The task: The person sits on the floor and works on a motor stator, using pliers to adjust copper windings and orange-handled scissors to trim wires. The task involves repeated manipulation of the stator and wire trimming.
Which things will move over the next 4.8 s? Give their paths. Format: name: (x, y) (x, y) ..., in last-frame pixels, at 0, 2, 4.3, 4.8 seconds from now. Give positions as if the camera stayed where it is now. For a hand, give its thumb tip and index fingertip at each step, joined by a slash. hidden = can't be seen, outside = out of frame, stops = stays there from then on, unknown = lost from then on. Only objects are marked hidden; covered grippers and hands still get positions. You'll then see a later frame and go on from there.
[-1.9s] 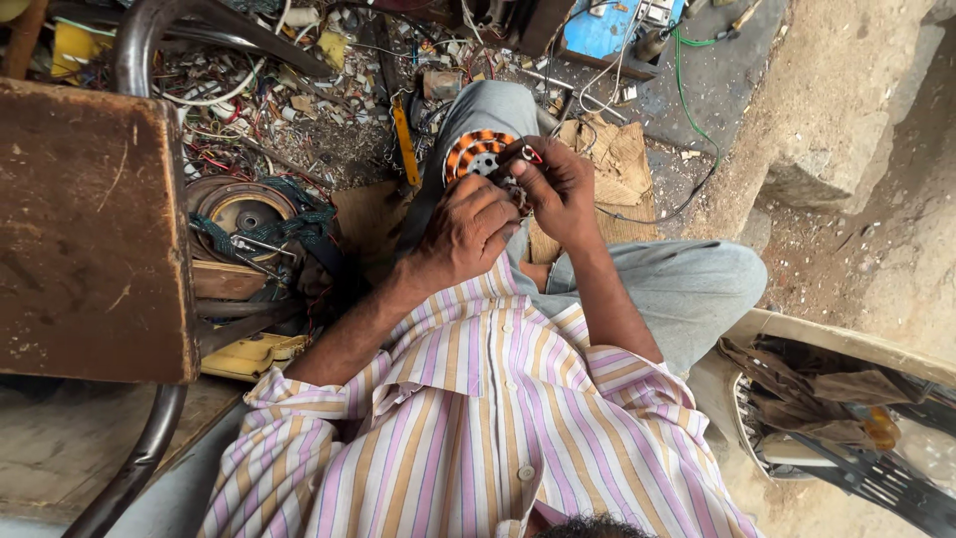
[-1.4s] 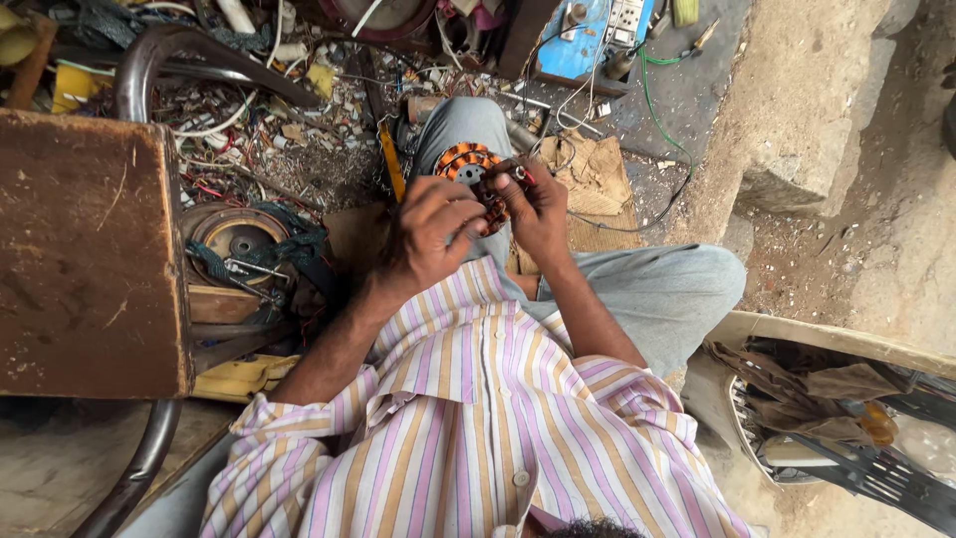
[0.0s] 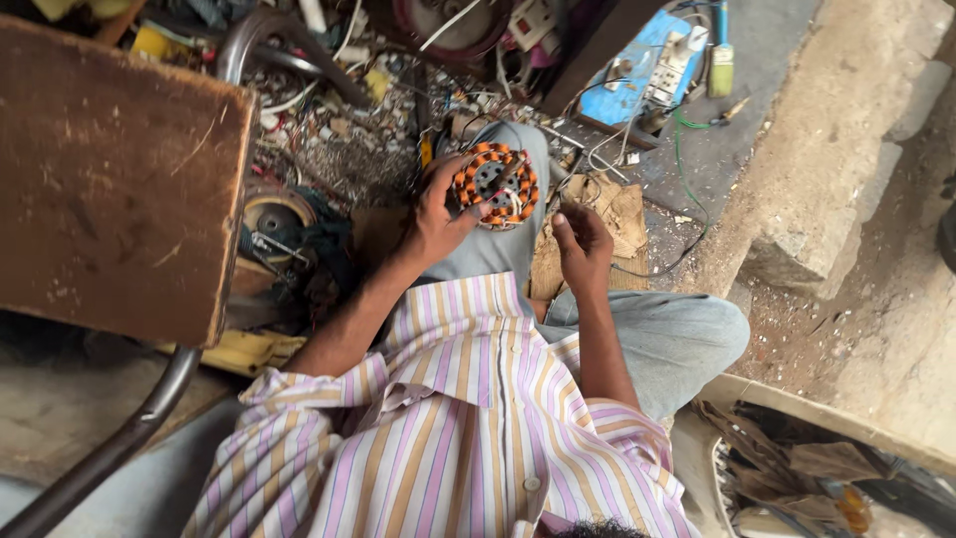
round motor stator with orange copper windings: (494, 185) hidden (552, 264) (538, 247)

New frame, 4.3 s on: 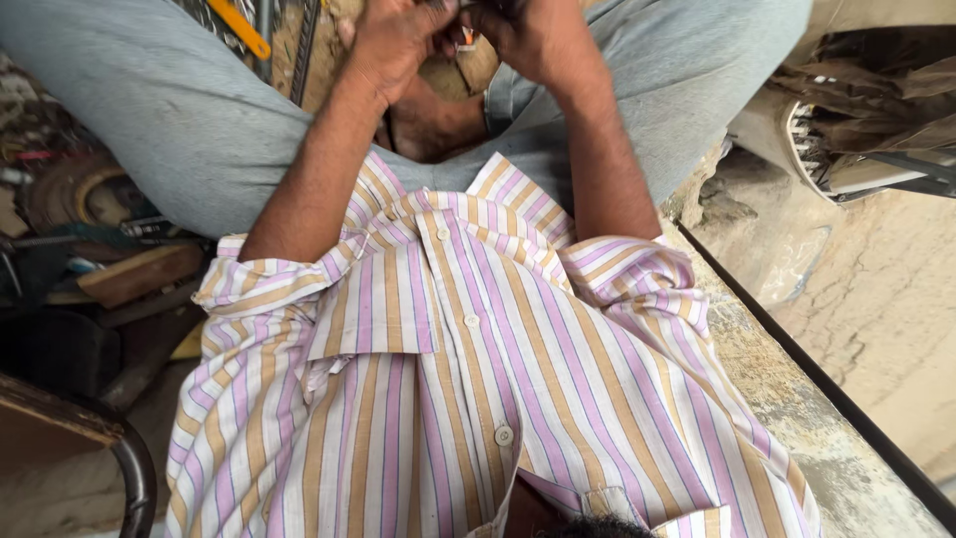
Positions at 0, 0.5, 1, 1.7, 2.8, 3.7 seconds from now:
round motor stator with orange copper windings: (465, 28) outside outside (289, 1) (339, 53) (325, 57)
left hand: outside outside outside outside (343, 89)/(331, 61) (337, 59)/(326, 35)
right hand: outside outside outside (359, 39)/outside (435, 9)/(437, 6) (370, 52)/(362, 36)

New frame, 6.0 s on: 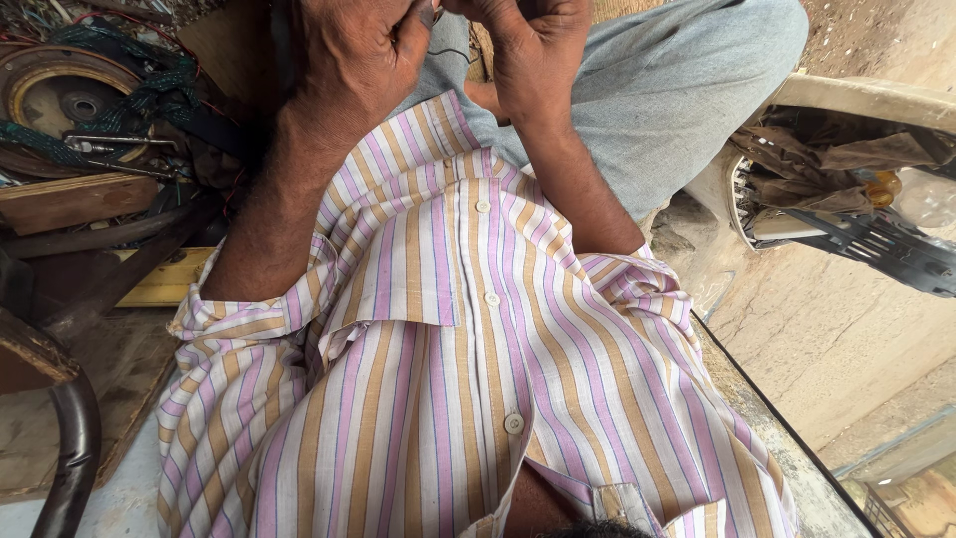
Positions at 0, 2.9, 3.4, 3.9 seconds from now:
left hand: (424, 1)/(417, 19) (396, 10)/(378, 41) (408, 25)/(390, 31) (417, 27)/(421, 24)

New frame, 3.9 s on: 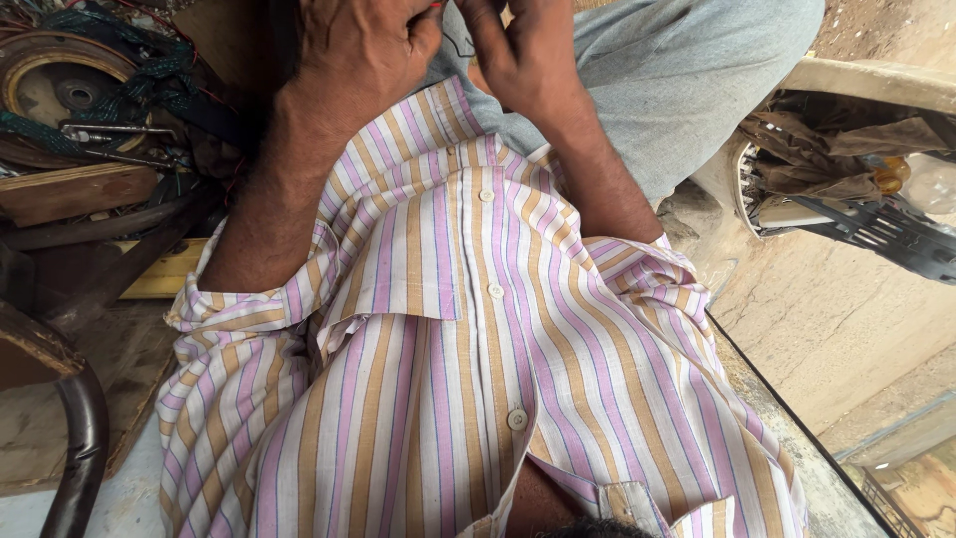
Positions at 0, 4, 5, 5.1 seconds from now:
right hand: outside (446, 20)/(461, 17) (407, 13)/outside outside

